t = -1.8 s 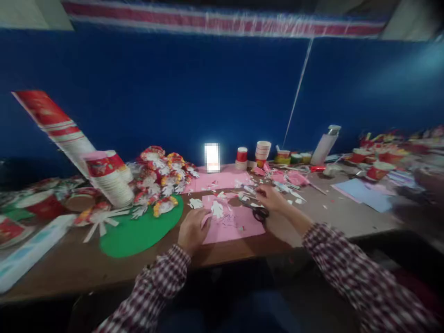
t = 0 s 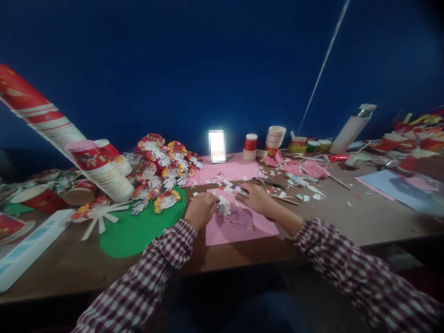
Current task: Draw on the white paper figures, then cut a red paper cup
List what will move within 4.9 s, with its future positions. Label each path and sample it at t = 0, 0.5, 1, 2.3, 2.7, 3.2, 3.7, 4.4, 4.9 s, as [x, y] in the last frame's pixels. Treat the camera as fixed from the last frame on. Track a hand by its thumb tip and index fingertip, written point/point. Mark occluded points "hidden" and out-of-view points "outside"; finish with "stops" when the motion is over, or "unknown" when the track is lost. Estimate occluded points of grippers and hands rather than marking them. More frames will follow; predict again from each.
white marker with purple band: [240, 191] [229, 189] [235, 181] stops
white paper figure cutout: [223, 204] [225, 203] [225, 193] stops
left hand: [217, 203]/[219, 202] [219, 202]/[221, 200] [228, 191]/[228, 191] [230, 198]/[229, 191] [229, 198]/[230, 191] [230, 198]/[230, 190] [229, 200]/[230, 188] [227, 195]/[230, 189] [228, 196]/[229, 190]
right hand: [237, 196]/[242, 197] [228, 198]/[233, 197] [230, 190]/[234, 191] [231, 189]/[235, 190] stops

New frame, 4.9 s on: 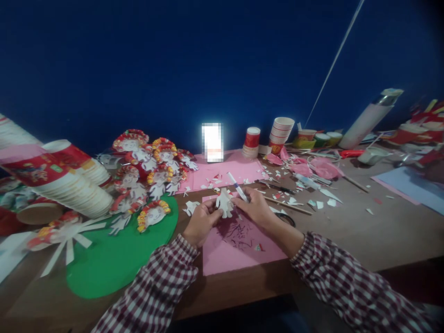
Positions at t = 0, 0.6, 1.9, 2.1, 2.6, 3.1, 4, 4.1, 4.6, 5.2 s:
white marker with purple band: [238, 187] [238, 188] [233, 189] [230, 194] [232, 194] [231, 211] [260, 279] [266, 277] [282, 227] [245, 206]
white paper figure cutout: [224, 203] [224, 203] [228, 214] [229, 221] [228, 220] [228, 220] [228, 220] [228, 220] [228, 220] [229, 213]
left hand: [228, 210]/[229, 201] [227, 211]/[230, 201] [226, 217]/[224, 212] [223, 193]/[223, 191] [229, 175]/[240, 178] [218, 185]/[231, 184] [264, 192]/[261, 190] [270, 186]/[267, 186] [226, 195]/[228, 190] [235, 237]/[234, 231]
right hand: [234, 199]/[236, 200] [233, 198]/[234, 198] [232, 198]/[234, 202] [230, 200]/[232, 205] [234, 194]/[232, 208] [229, 203]/[236, 227] [269, 291]/[264, 311] [278, 295]/[271, 314] [288, 234]/[272, 234] [250, 221]/[239, 218]

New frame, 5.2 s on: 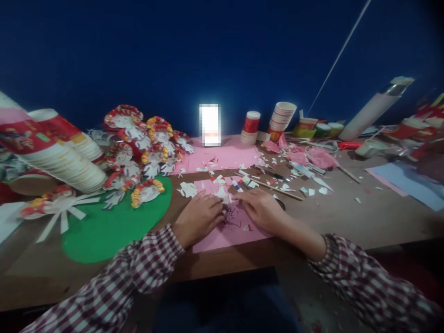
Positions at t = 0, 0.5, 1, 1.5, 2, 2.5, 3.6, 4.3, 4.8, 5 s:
white marker with purple band: [238, 188] [245, 185] [246, 186] [223, 179] [242, 172] [235, 173] [237, 174] [236, 173] stops
white paper figure cutout: [223, 195] [217, 199] [216, 199] [216, 192] stops
left hand: [226, 216]/[226, 211] [222, 223]/[223, 212] [222, 217]/[223, 213] [223, 209]/[221, 202] [225, 210]/[221, 205] [225, 211]/[223, 201] [223, 212]/[220, 204] stops
right hand: [242, 202]/[232, 199] [251, 197]/[246, 194] [243, 193]/[244, 192] [221, 174]/[217, 169] [230, 170]/[233, 171] [221, 176]/[224, 178] [223, 180]/[223, 180] [222, 179]/[222, 182] [221, 180]/[220, 184] [221, 180]/[220, 185]

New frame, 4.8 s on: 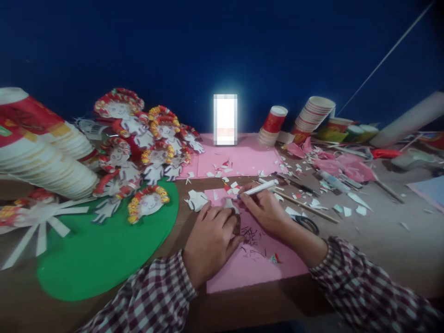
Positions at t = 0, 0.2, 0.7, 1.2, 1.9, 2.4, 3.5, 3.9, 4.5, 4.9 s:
right hand: [242, 194]/[239, 197] [242, 194]/[239, 199] [241, 195]/[238, 198] [241, 195]/[237, 197] [241, 195]/[237, 197] [241, 195]/[238, 199] [241, 195]/[239, 201] [241, 196]/[239, 201] [242, 196]/[242, 205] [241, 196]/[243, 205]

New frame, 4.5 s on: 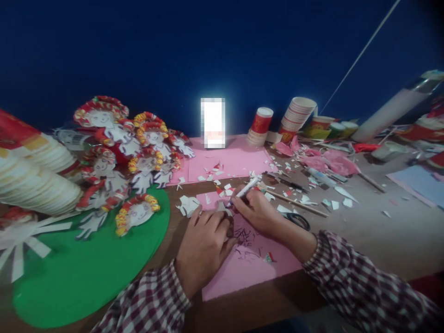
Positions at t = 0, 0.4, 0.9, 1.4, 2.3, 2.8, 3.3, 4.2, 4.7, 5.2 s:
right hand: [233, 198]/[234, 207] [233, 198]/[236, 207] [234, 199]/[237, 207] [234, 199]/[235, 206] [235, 198]/[242, 208] [236, 198]/[245, 208] stops

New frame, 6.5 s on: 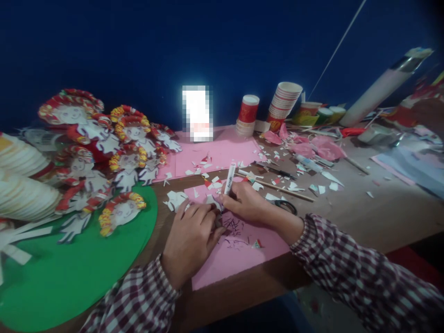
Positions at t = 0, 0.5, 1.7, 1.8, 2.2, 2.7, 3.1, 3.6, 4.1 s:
white marker with purple band: [229, 181] [236, 178] [239, 184] stops
right hand: [221, 196]/[232, 203] [223, 190]/[223, 192] [223, 196]/[225, 199] [222, 196]/[225, 199] [221, 198]/[222, 200] [223, 196]/[225, 199] [223, 197]/[224, 200] stops

